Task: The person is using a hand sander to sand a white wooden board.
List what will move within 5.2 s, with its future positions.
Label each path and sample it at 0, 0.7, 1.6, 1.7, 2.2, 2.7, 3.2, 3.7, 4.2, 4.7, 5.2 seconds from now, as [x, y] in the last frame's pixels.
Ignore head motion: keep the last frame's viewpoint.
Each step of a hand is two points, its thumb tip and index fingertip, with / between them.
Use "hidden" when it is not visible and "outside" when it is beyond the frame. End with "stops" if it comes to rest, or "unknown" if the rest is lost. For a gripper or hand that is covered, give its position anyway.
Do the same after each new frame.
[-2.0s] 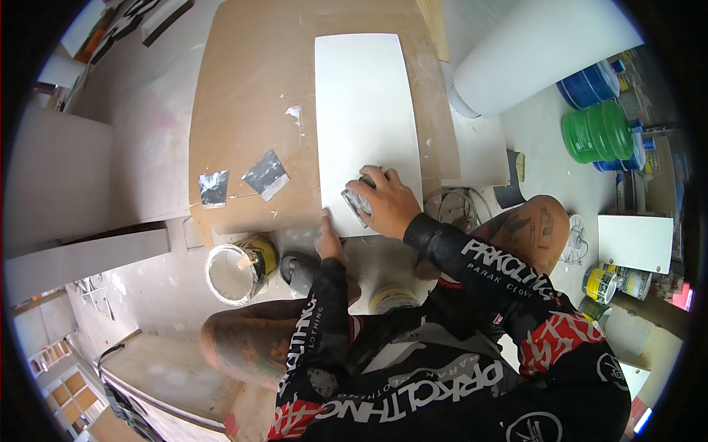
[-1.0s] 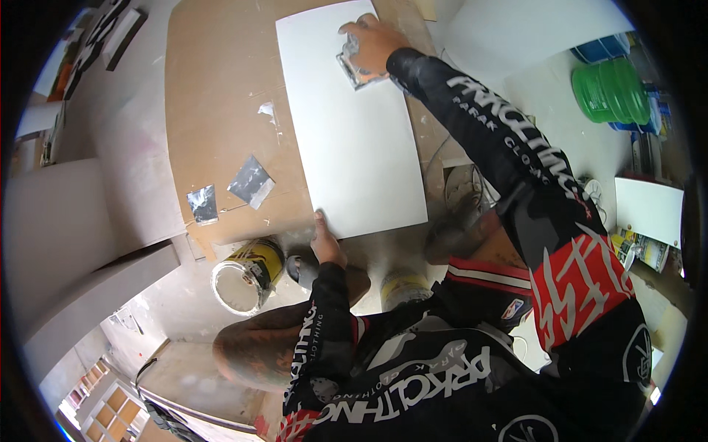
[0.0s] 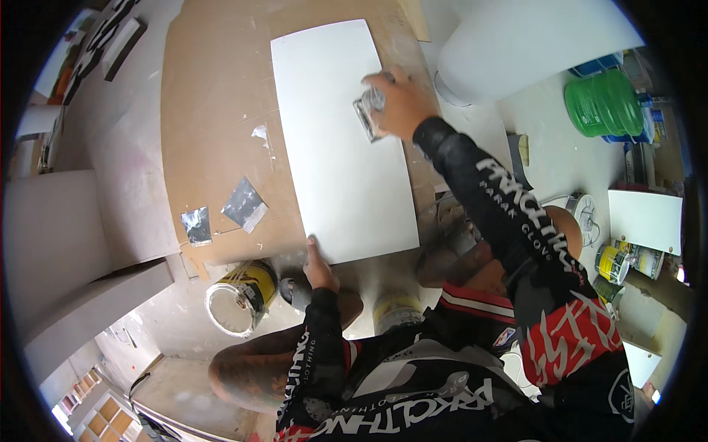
white wooden board: [344, 139] [347, 136] [348, 136] [348, 135] [345, 132] [343, 133] [338, 135] [337, 133] [329, 134] [299, 145] [319, 154]
gray and orange electric hand sander: [376, 110] [336, 29] [295, 46] [300, 52] [334, 165] [375, 168] [383, 167] [395, 239] [403, 183] [458, 149] [459, 144]
left hand: [307, 238]/[322, 239] [316, 245]/[334, 250] [318, 241]/[337, 250] [317, 239]/[336, 249] [312, 232]/[330, 238] [309, 230]/[320, 232] [324, 236]/[338, 230] [331, 233]/[345, 228] [338, 223]/[337, 222] [295, 236]/[271, 230] [296, 274]/[288, 262]
right hand: [374, 112]/[366, 83] [326, 21]/[322, 4] [278, 37]/[273, 17] [285, 47]/[276, 27] [338, 170]/[316, 149] [375, 174]/[363, 144] [386, 173]/[374, 138] [398, 250]/[386, 225] [409, 184]/[404, 151] [473, 145]/[482, 112] [485, 148]/[494, 103]

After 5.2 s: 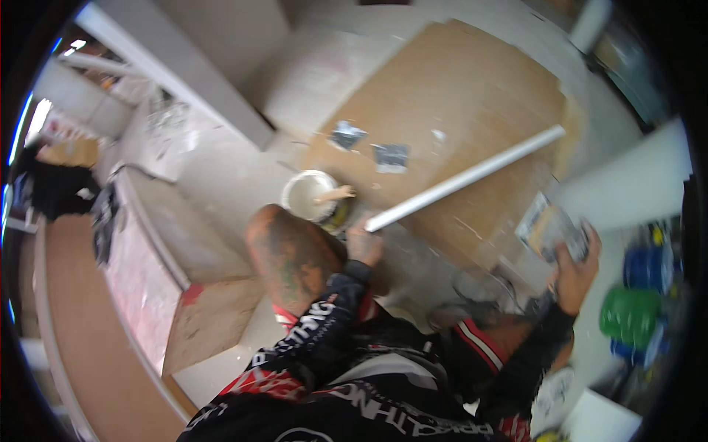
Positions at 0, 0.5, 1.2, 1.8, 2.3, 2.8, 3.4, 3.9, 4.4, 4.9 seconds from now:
white wooden board: [470, 176] [475, 174] [474, 169] [468, 159] [468, 163] [471, 162] [460, 167] [457, 175] [462, 173] [480, 165]
gray and orange electric hand sander: [551, 232] [521, 165] [447, 168] [376, 189] [365, 194] [374, 185] [356, 188] [476, 144] [486, 137] [380, 140]
left hand: [376, 227]/[382, 214] [387, 224]/[385, 212] [388, 220]/[389, 207] [389, 218]/[389, 205] [386, 220]/[388, 207] [384, 220]/[388, 212] [383, 216]/[387, 198] [381, 216]/[380, 197] [380, 215]/[380, 198] [367, 220]/[371, 204]
right hand: [563, 244]/[582, 224] [535, 165]/[535, 129] [459, 169]/[444, 133] [382, 193]/[366, 155] [372, 197]/[358, 159] [378, 189]/[366, 151] [364, 192]/[350, 155] [476, 132]/[470, 97] [484, 125]/[482, 90] [375, 179]/[368, 147]

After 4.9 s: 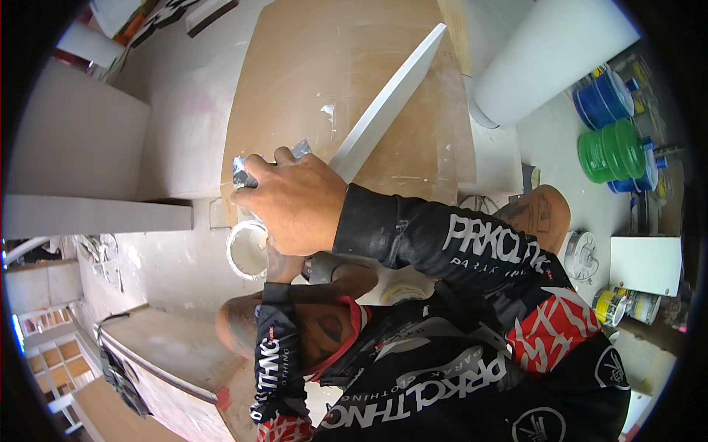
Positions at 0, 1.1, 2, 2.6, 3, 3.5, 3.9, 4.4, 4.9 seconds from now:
white wooden board: [378, 119] [369, 130] [371, 123] [359, 142] [373, 116] [358, 131] [356, 133] [368, 112] [361, 119]
gray and orange electric hand sander: [257, 182] [422, 35] [440, 22] [350, 114] [267, 165] [409, 49] [420, 39] [308, 146] [441, 177]
left hand: [309, 240]/[302, 224] [302, 240]/[296, 226] [298, 239]/[293, 232] [300, 236]/[298, 223] [296, 232]/[292, 223] [299, 233]/[295, 223] [299, 230]/[295, 222] [297, 230]/[292, 223] [293, 227]/[282, 224]
right hand: [277, 221]/[251, 197] [412, 20]/outside [432, 7]/outside [339, 113]/[318, 81] [285, 209]/[265, 184] [399, 36]/[384, 11] [413, 29]/[400, 4] [316, 169]/[285, 146] [448, 189]/[449, 156]

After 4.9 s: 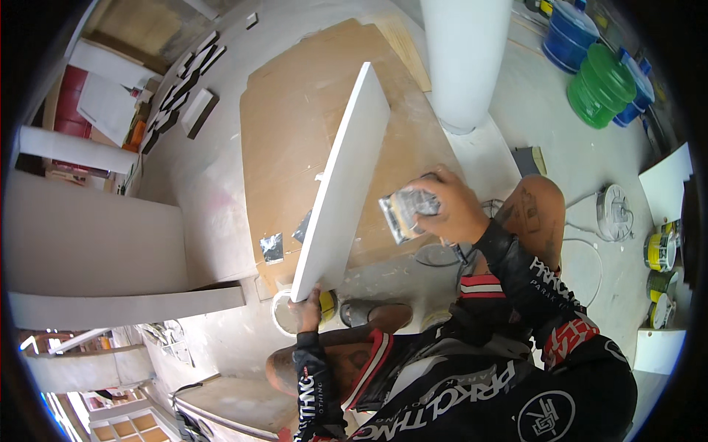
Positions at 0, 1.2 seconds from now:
white wooden board: [347, 177] [315, 170]
gray and orange electric hand sander: [409, 211] [461, 189]
left hand: [318, 286]/[310, 285] [276, 245]/[276, 243]
right hand: [420, 219]/[410, 190] [470, 193]/[471, 165]

